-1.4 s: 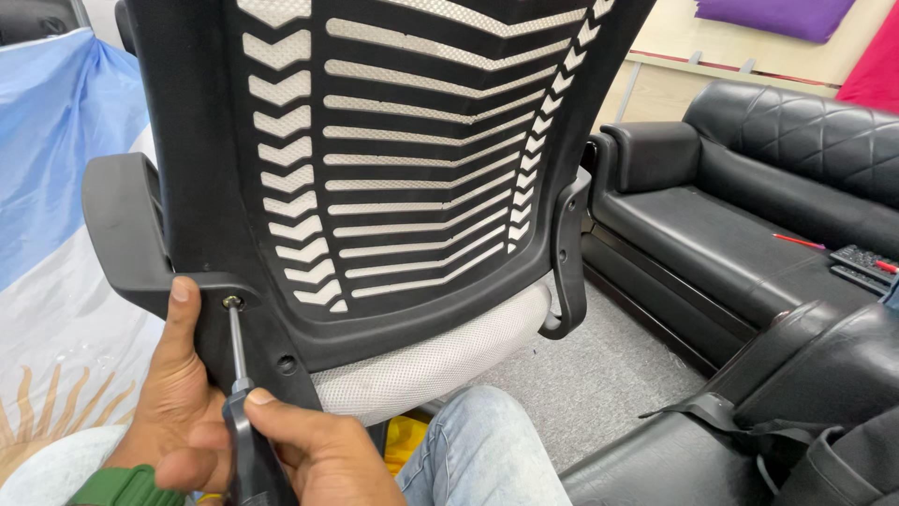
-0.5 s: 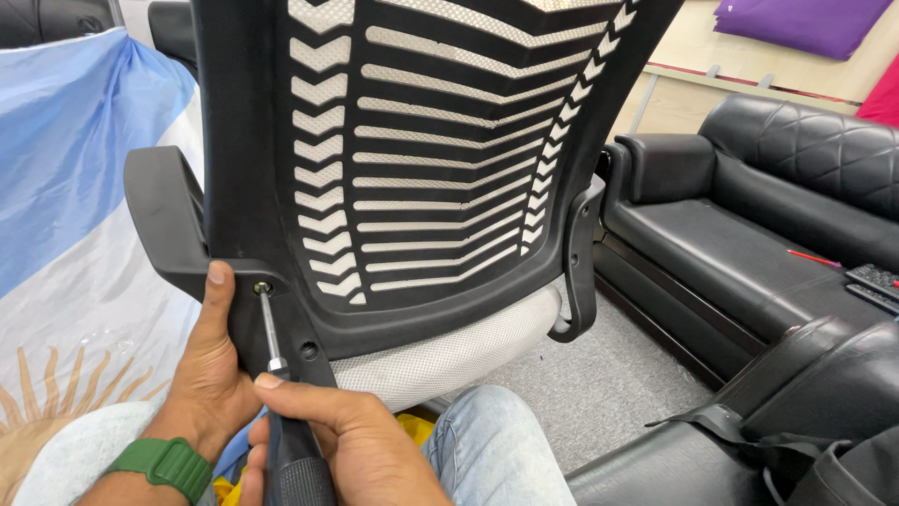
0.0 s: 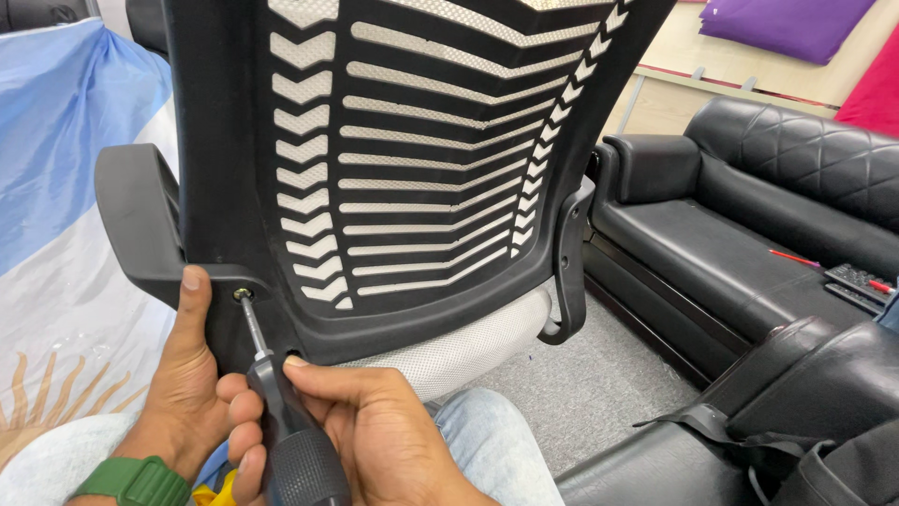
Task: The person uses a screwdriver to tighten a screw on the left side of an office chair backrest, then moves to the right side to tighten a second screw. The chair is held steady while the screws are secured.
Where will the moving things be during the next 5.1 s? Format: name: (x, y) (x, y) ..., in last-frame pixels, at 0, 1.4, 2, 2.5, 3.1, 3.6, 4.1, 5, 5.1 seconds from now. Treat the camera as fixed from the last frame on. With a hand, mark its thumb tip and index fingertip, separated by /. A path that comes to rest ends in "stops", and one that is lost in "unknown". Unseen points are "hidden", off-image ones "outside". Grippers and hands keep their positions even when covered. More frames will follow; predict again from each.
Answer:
black-handled screwdriver: (278, 401) (279, 404) (267, 415) (267, 412) (275, 408) (294, 388) (304, 385) (377, 380) (379, 382)
brass screw: (243, 294) (249, 292) (239, 293) (237, 292) (237, 293) (236, 288) (233, 288) (264, 296) (266, 300)
left hand: (196, 269)/(257, 285) (209, 265)/(256, 314) (209, 256)/(255, 284) (211, 252)/(241, 289) (221, 272)/(209, 257) (227, 314)/(210, 258) (230, 308)/(236, 245) (259, 320)/(238, 282) (270, 324)/(246, 281)
right hand: (294, 364)/(238, 394) (297, 374)/(235, 404) (290, 354)/(205, 416) (259, 364)/(231, 410) (290, 378)/(226, 401) (301, 356)/(241, 378) (298, 346)/(253, 394) (362, 347)/(336, 407) (361, 345)/(344, 409)

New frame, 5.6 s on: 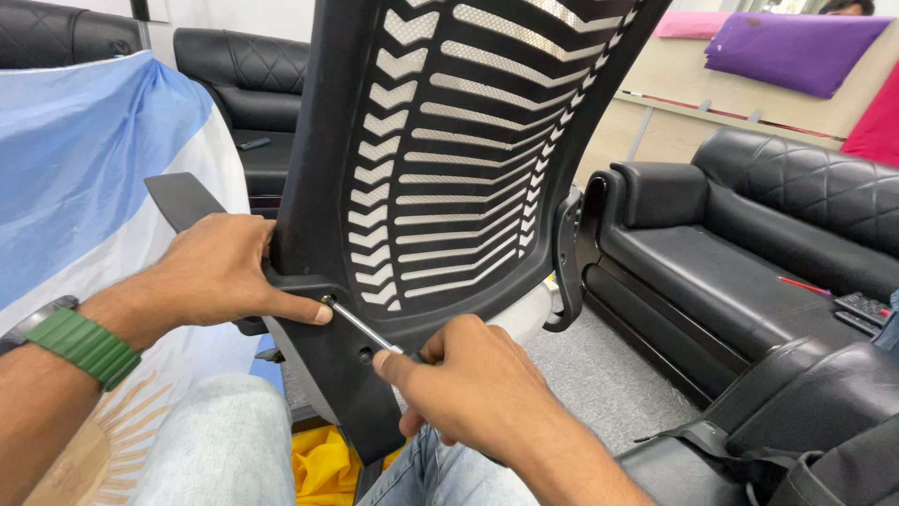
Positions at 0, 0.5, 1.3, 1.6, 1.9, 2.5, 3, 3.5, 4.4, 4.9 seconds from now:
black-handled screwdriver: (393, 357) (415, 377) (395, 395) (394, 400) (377, 408) (385, 404) (396, 380) (377, 389) (369, 398) (355, 404)
brass screw: (327, 299) (324, 298) (316, 303) (314, 301) (317, 302) (309, 296) stops
left hand: (326, 321)/(291, 286) (321, 319)/(283, 285) (303, 323)/(270, 275) (301, 321)/(283, 268) (299, 323)/(282, 272) (294, 320)/(271, 270) (295, 320)/(266, 272) (285, 323)/(260, 273) (291, 320)/(268, 271) (298, 318)/(273, 280)
right hand: (405, 379)/(437, 418) (409, 353)/(400, 393) (387, 364)/(375, 420) (375, 373)/(363, 419) (376, 362)/(343, 433) (364, 376)/(375, 420) (396, 352)/(363, 390) (344, 389)/(359, 419) (379, 352)/(325, 374) (366, 361)/(292, 409)

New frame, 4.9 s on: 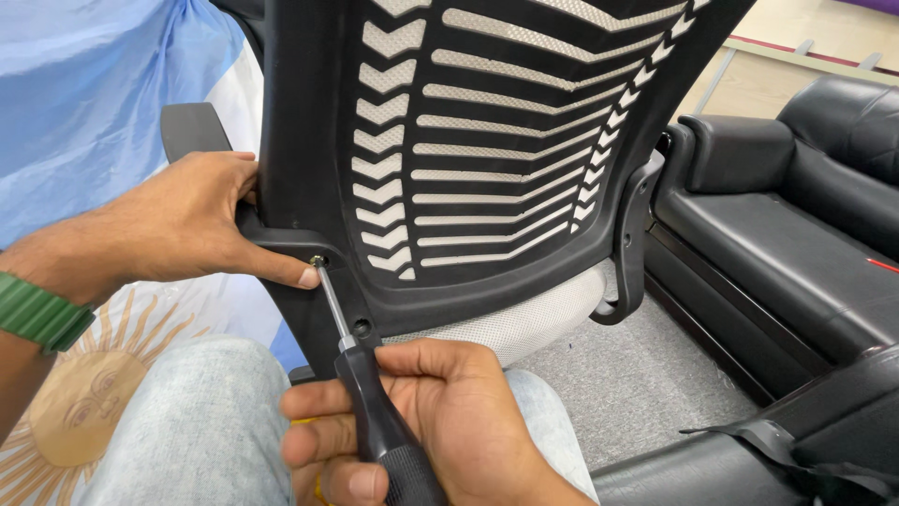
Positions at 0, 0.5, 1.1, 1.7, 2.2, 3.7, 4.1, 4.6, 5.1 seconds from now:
black-handled screwdriver: (364, 391) (382, 394) (361, 386) (371, 384) (374, 383) (336, 392) (357, 396) (332, 406) (339, 391)
left hand: (312, 281)/(288, 236) (309, 280)/(283, 230) (331, 209)/(260, 232) (348, 189)/(290, 204) (343, 190)/(283, 204) (342, 190)/(282, 203) (344, 191)/(286, 206) (347, 192)/(287, 202) (339, 189)/(281, 204)
right hand: (381, 340)/(290, 393) (364, 340)/(341, 386) (357, 332)/(304, 369) (390, 337)/(314, 374) (368, 329)/(316, 379) (343, 345)/(315, 386) (377, 361)/(297, 377) (339, 360)/(307, 402) (360, 349)/(317, 386)

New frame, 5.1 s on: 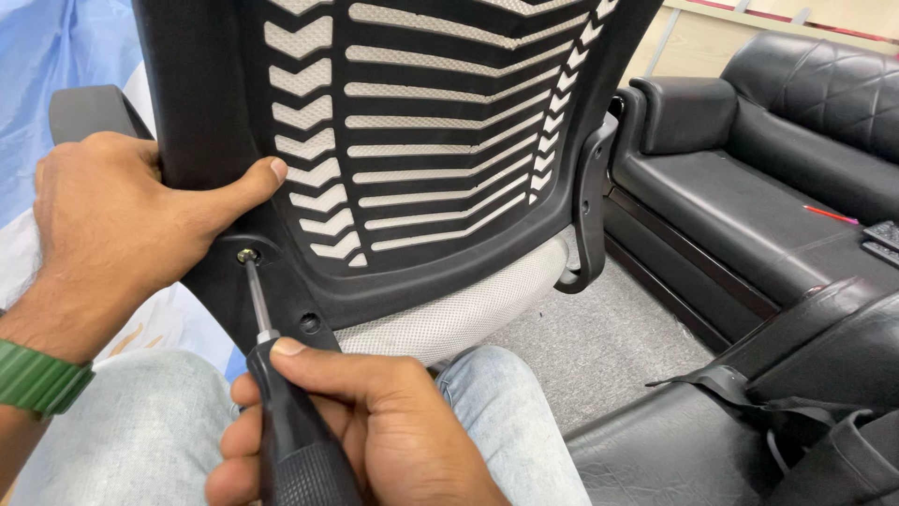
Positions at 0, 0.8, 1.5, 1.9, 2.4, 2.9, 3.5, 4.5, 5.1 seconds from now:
black-handled screwdriver: (281, 392) (291, 391) (287, 394) (281, 393) (303, 385) (280, 393) (282, 398) (255, 404) (279, 400)
right hand: (301, 346)/(256, 389) (304, 349)/(248, 377) (319, 362)/(210, 390) (279, 358)/(256, 382) (323, 353)/(256, 387) (273, 348)/(238, 397) (285, 380)/(253, 414) (267, 367)/(210, 409) (290, 389)/(263, 415)

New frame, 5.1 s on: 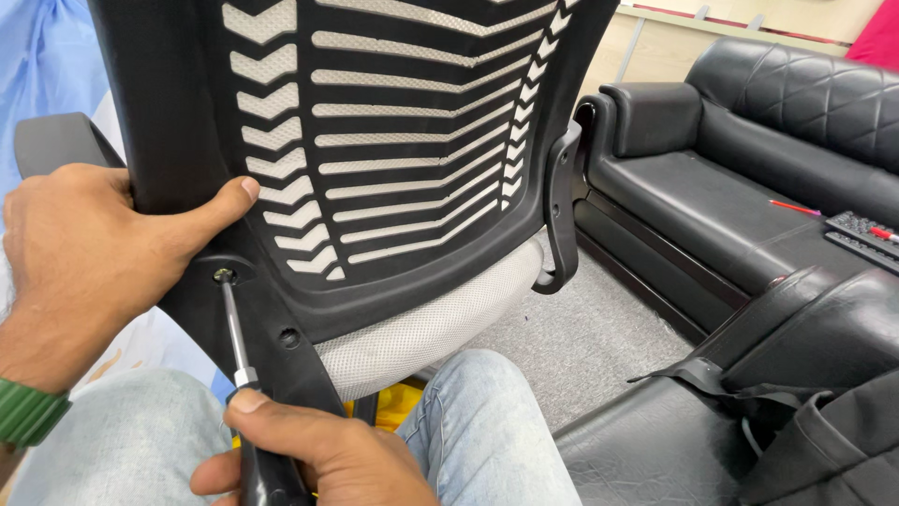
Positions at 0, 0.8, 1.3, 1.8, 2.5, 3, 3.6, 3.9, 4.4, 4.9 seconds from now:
left hand: (245, 199)/(186, 218) (243, 191)/(210, 217) (237, 192)/(201, 226) (247, 196)/(186, 219) (248, 200)/(180, 226) (246, 198)/(181, 231) (246, 197)/(182, 224) (246, 200)/(177, 233) (247, 200)/(183, 218) (246, 199)/(178, 220)
right hand: (264, 402)/(239, 431) (250, 393)/(232, 399) (279, 400)/(204, 427) (305, 387)/(206, 435) (261, 372)/(225, 422) (292, 380)/(184, 430) (302, 380)/(177, 425) (296, 386)/(195, 414) (252, 374)/(208, 419) (261, 386)/(196, 429)

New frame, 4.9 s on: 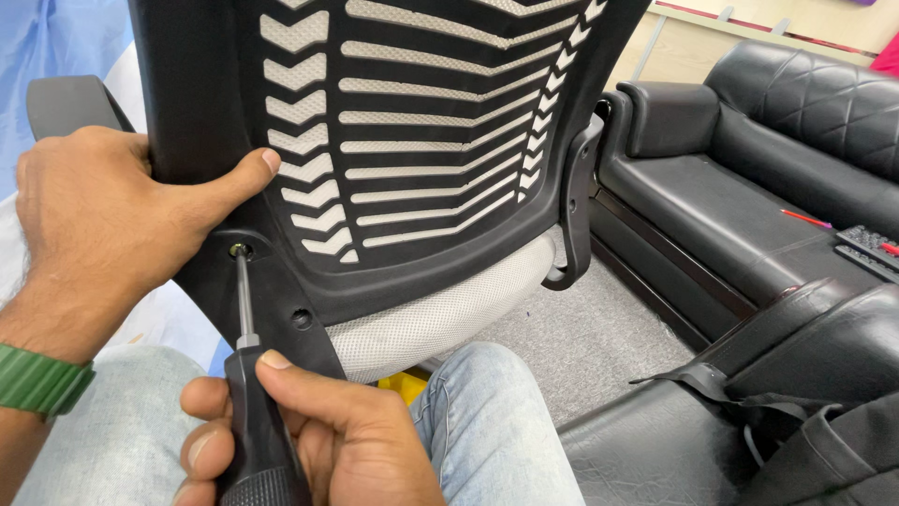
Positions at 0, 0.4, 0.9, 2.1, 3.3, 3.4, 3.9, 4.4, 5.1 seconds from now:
black-handled screwdriver: (253, 391) (281, 391) (278, 392) (277, 394) (266, 396) (279, 392) (264, 392) (281, 395) (299, 380)
black and white mesh office chair: (414, 155) (418, 157) (417, 156) (417, 157) (419, 157) (418, 158) (413, 158) (427, 164) (434, 160)
left hand: (266, 172)/(195, 190) (265, 172)/(196, 199) (264, 172)/(195, 195) (266, 173)/(199, 195) (262, 169)/(196, 211) (260, 161)/(197, 207) (252, 162)/(190, 196) (243, 203)/(183, 168) (247, 250)/(259, 285)
right hand: (278, 364)/(211, 404) (314, 346)/(215, 417) (266, 349)/(255, 399) (309, 350)/(225, 390) (297, 352)/(198, 397) (293, 351)/(200, 382) (254, 359)/(246, 430) (311, 362)/(236, 391) (337, 346)/(252, 377)

